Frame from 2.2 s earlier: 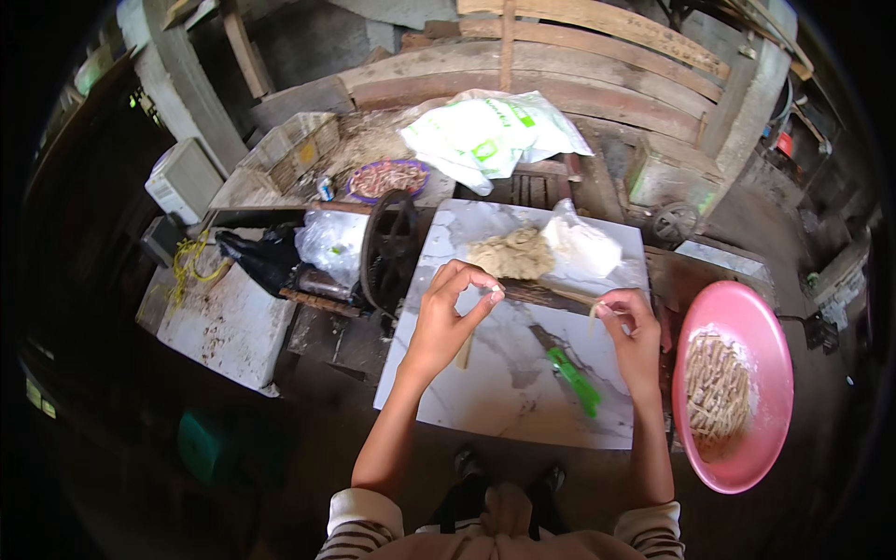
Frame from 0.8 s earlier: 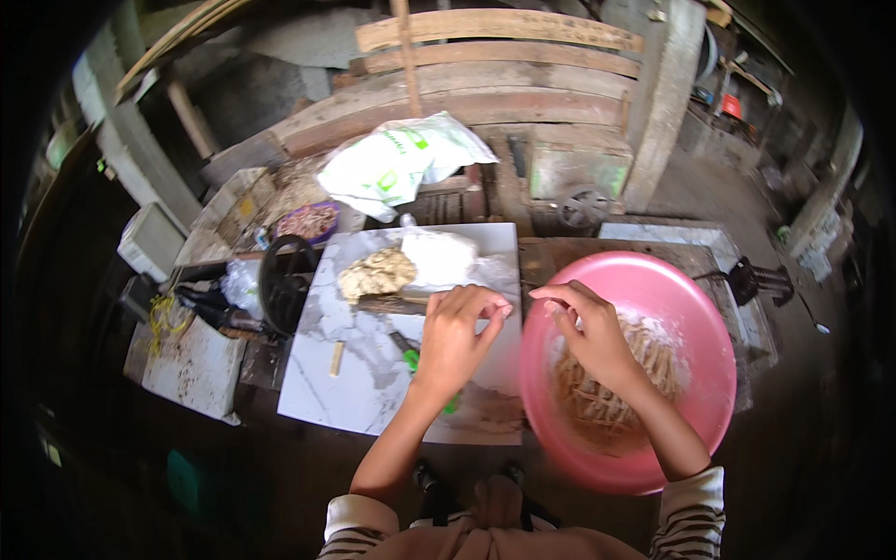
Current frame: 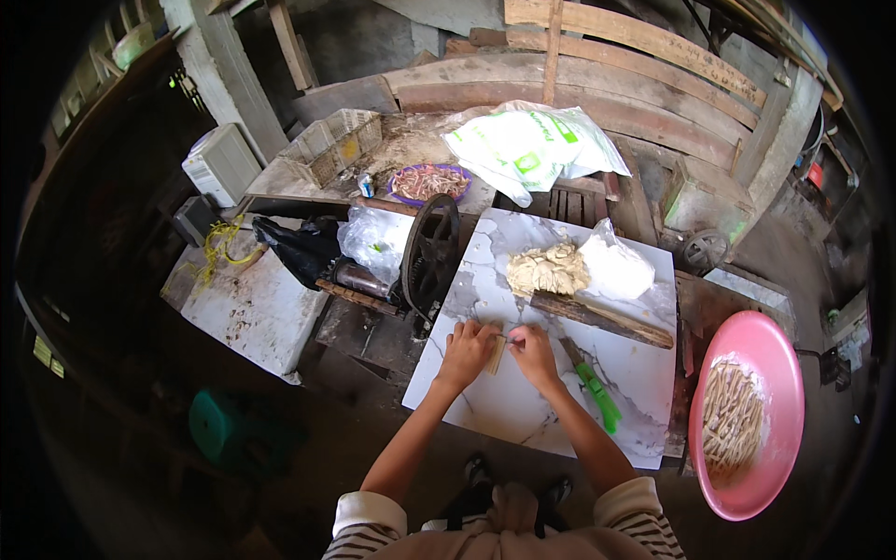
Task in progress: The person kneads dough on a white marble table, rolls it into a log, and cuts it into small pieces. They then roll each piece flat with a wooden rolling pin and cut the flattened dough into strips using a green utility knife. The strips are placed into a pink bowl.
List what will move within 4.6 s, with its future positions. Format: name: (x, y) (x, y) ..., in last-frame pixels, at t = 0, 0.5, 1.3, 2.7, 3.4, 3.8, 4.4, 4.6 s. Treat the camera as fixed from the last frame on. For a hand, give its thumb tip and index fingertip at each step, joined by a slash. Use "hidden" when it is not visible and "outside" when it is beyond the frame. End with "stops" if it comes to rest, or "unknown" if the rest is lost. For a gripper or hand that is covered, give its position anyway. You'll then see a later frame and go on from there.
thin dough strip: (498, 356) (498, 355) (603, 333) (786, 385) hidden hidden hidden hidden
thin dough strip: (491, 356) (491, 356) (491, 356) (491, 356) (491, 356) (505, 356) (528, 355) (535, 355)
left hand: (491, 344)/(494, 331) (494, 338)/(499, 333) (574, 314)/(569, 302) (748, 376)/(744, 373) (486, 362)/(484, 356) (493, 348)/(491, 336) (508, 350)/(502, 338) (540, 350)/(538, 337)
right hand: (508, 347)/(511, 335) (507, 346)/(510, 338) (615, 319)/(619, 311) (764, 381)/(763, 372) (522, 347)/(515, 342) (506, 341)/(501, 332) (511, 343)/(510, 336) (546, 337)/(546, 329)

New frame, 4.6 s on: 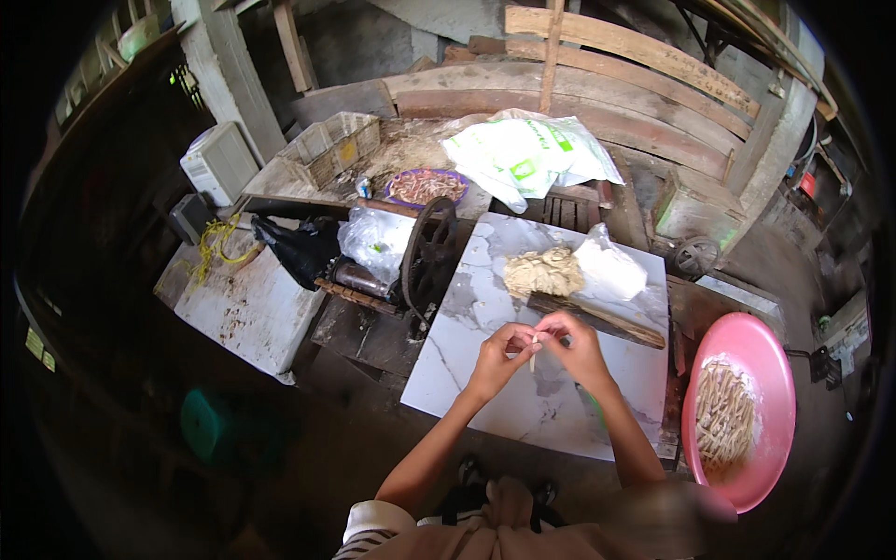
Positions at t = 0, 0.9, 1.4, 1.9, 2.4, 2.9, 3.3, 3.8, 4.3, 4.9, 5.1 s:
thin dough strip: (533, 353) (741, 423) (747, 417) hidden hidden hidden hidden hidden hidden hidden hidden
large lump of dough: (543, 273) (543, 273) (543, 273) (543, 273) (550, 273) (544, 283) (552, 287) (547, 285) (544, 285) (539, 253) (533, 253)
left hand: (537, 348)/(535, 336) (734, 416)/(735, 413) (732, 379)/(733, 376) (571, 357)/(568, 355) (535, 278)/(523, 254) (557, 256)/(547, 258) (557, 260)/(548, 256) (560, 254)/(553, 242) (542, 266)/(535, 267) (523, 235)/(526, 245) (523, 243)/(531, 243)
right hand: (544, 335)/(544, 327) (746, 426)/(748, 421) (762, 413)/(762, 407) (584, 373)/(583, 366) (565, 272)/(582, 268) (570, 268)/(577, 275) (572, 270)/(570, 278) (563, 257)/(576, 267) (548, 255)/(569, 260) (533, 242)/(549, 234) (531, 244)/(540, 237)

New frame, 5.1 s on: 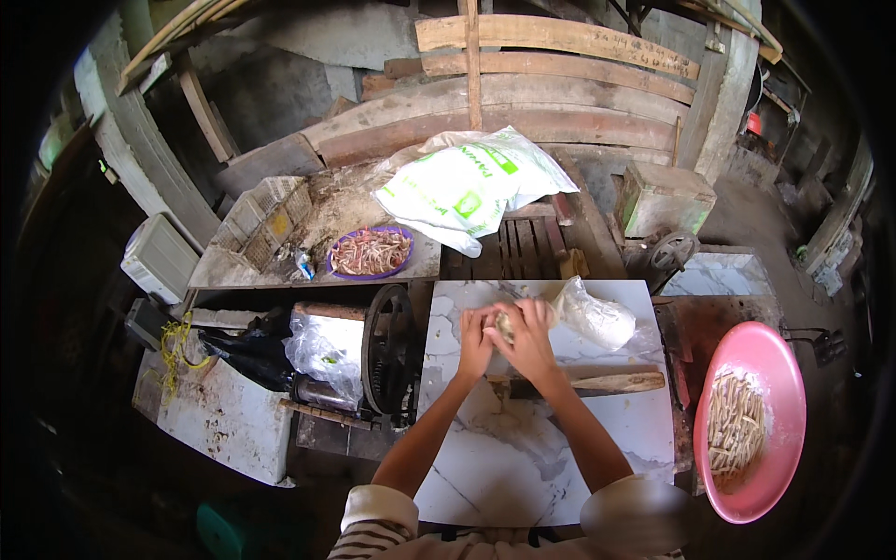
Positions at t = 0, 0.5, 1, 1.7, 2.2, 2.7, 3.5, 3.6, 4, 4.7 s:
large lump of dough: (503, 330) (511, 345) (509, 345) (515, 348) (511, 357) (510, 320) (510, 345) (511, 348) (509, 361) (519, 334)
left hand: (489, 315)/(497, 311) (496, 316)/(502, 324) (483, 315)/(493, 327) (503, 378)/(503, 318) (504, 375)/(500, 335) (507, 333)/(496, 306) (499, 317)/(495, 317) (498, 323)/(496, 322) (491, 330)/(495, 340) (461, 310)/(479, 312)
right hand: (498, 321)/(507, 309) (504, 332)/(520, 322) (523, 306)/(525, 318) (518, 378)/(530, 321) (509, 377)/(527, 337) (512, 330)/(534, 300) (506, 319)/(521, 331) (507, 326)/(523, 335) (508, 338)/(521, 337) (566, 303)/(545, 307)

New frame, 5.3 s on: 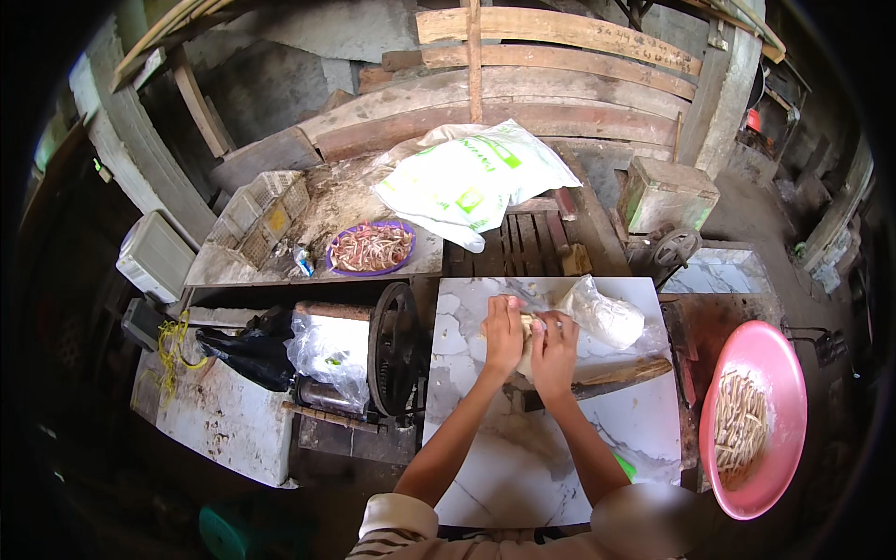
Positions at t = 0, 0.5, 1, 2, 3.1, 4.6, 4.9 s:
small ball of dough: hidden hidden hidden hidden (603, 396) (543, 442) (521, 418)
left hand: (514, 305)/(519, 306) (539, 314)/(530, 320) (519, 298)/(520, 312) (552, 367)/(541, 317) (588, 376)/(608, 348) (536, 414)/(550, 413) (492, 381)/(492, 364)
right hand: (547, 324)/(544, 317) (559, 320)/(556, 328) (547, 296)/(546, 312) (553, 311)/(555, 320) (636, 368)/(614, 359) (575, 443)/(571, 424) (531, 423)/(528, 405)

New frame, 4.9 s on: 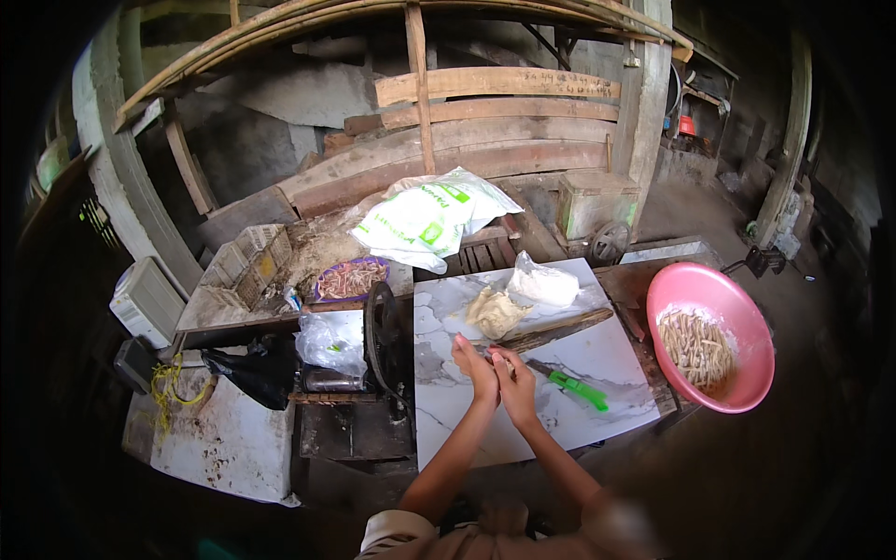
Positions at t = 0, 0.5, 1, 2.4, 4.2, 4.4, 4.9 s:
small ball of dough: (491, 364) (490, 377) (515, 377) (513, 363) (505, 382) (493, 379) (513, 395)
left hand: (462, 337)/(462, 335) (438, 322)/(445, 320) (440, 334)/(454, 326) (453, 325)/(453, 316) (478, 355)/(486, 337) (507, 367)/(508, 363) (500, 373)/(508, 373)
right hand: (498, 356)/(493, 347) (488, 364)/(482, 363) (523, 341)/(515, 367) (496, 360)/(493, 351) (518, 356)/(505, 364) (518, 358)/(497, 356) (519, 364)/(499, 362)

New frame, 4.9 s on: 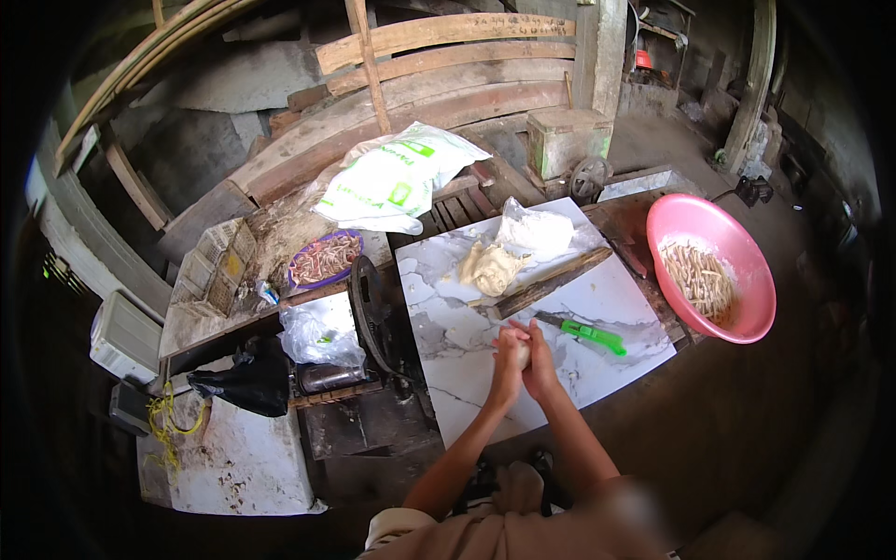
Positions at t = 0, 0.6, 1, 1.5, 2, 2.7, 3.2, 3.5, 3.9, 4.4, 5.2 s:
small ball of dough: (522, 356) (503, 356) hidden hidden hidden hidden hidden hidden hidden hidden hidden
left hand: (506, 336)/(511, 334) (467, 319)/(477, 308) (504, 320)/(513, 309) (515, 312)/(520, 301) (505, 316)/(527, 306) (518, 325)/(522, 316) (527, 322)/(538, 317) (520, 321)/(527, 316) (460, 320)/(479, 306) (458, 309)/(473, 295) (479, 343)/(495, 331)
right hand: (522, 323)/(499, 323) (505, 338)/(490, 325) (521, 323)/(508, 296) (525, 306)/(509, 286) (513, 310)/(493, 299) (536, 313)/(529, 307) (542, 323)/(535, 314) (529, 307)/(517, 302) (486, 337)/(465, 326) (490, 347)/(479, 326) (500, 340)/(489, 327)

